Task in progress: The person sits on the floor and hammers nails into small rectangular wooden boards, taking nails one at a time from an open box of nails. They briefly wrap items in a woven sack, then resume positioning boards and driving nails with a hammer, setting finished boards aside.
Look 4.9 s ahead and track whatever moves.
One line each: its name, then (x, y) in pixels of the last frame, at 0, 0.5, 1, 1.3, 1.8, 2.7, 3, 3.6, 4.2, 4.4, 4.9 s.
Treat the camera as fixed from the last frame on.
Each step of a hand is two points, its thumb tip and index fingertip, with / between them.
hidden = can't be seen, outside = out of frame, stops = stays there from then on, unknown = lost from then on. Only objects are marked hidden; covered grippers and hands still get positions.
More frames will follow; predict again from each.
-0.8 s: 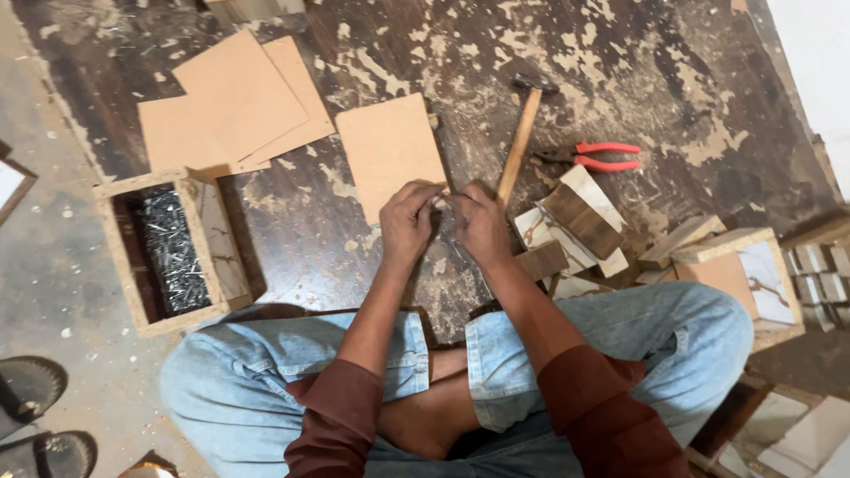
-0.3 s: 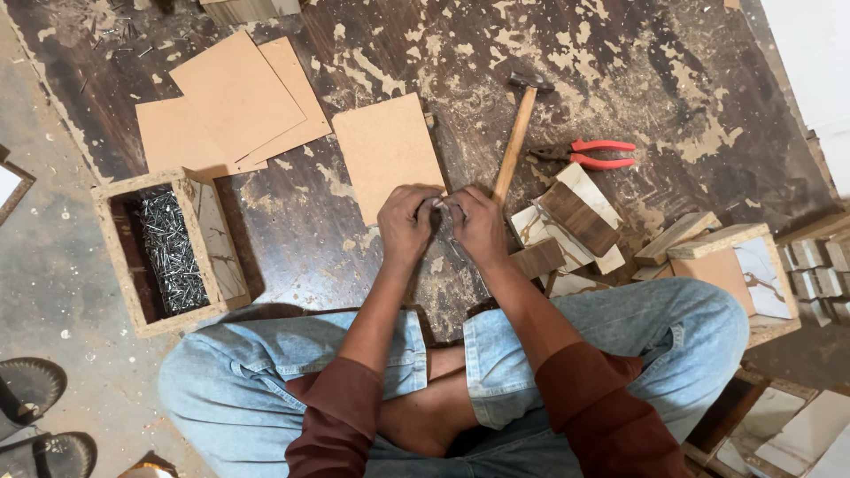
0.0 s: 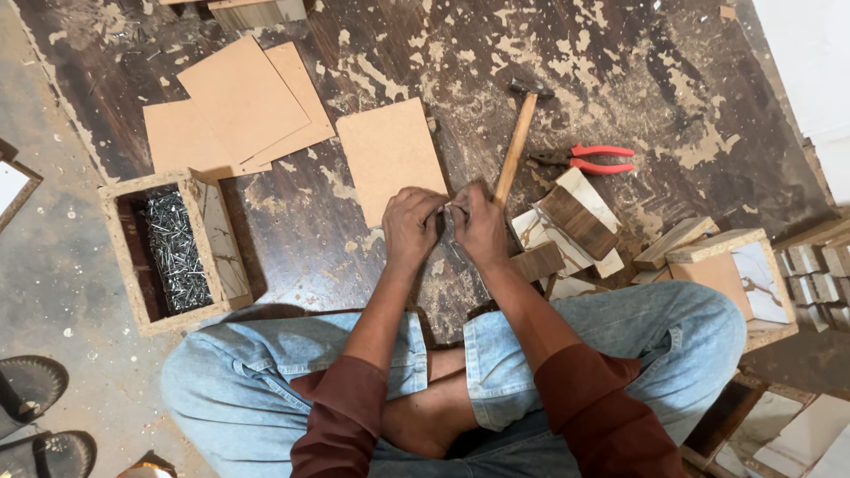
wooden-handled hammer: (519, 138) (519, 138) (519, 138) (521, 130) (515, 229) (476, 243) (463, 245) (467, 233) (462, 231) stops
left hand: (435, 208)/(444, 198) (439, 206)/(441, 193) (436, 205)/(438, 184) (438, 206)/(440, 185) (442, 205)/(443, 181) (438, 210)/(437, 170) (430, 216)/(433, 165) (430, 210)/(430, 161) (183, 229)/(189, 230) (184, 223)/(182, 224) (350, 215)/(344, 201)
right hand: (453, 206)/(460, 198) (452, 206)/(461, 196) (455, 203)/(459, 185) (491, 174)/(520, 144) (501, 279)/(495, 289) (481, 294)/(473, 303) (473, 294)/(473, 299) (474, 283)/(477, 296) (466, 266)/(459, 279) (466, 267)/(459, 280) (455, 279)/(457, 284)

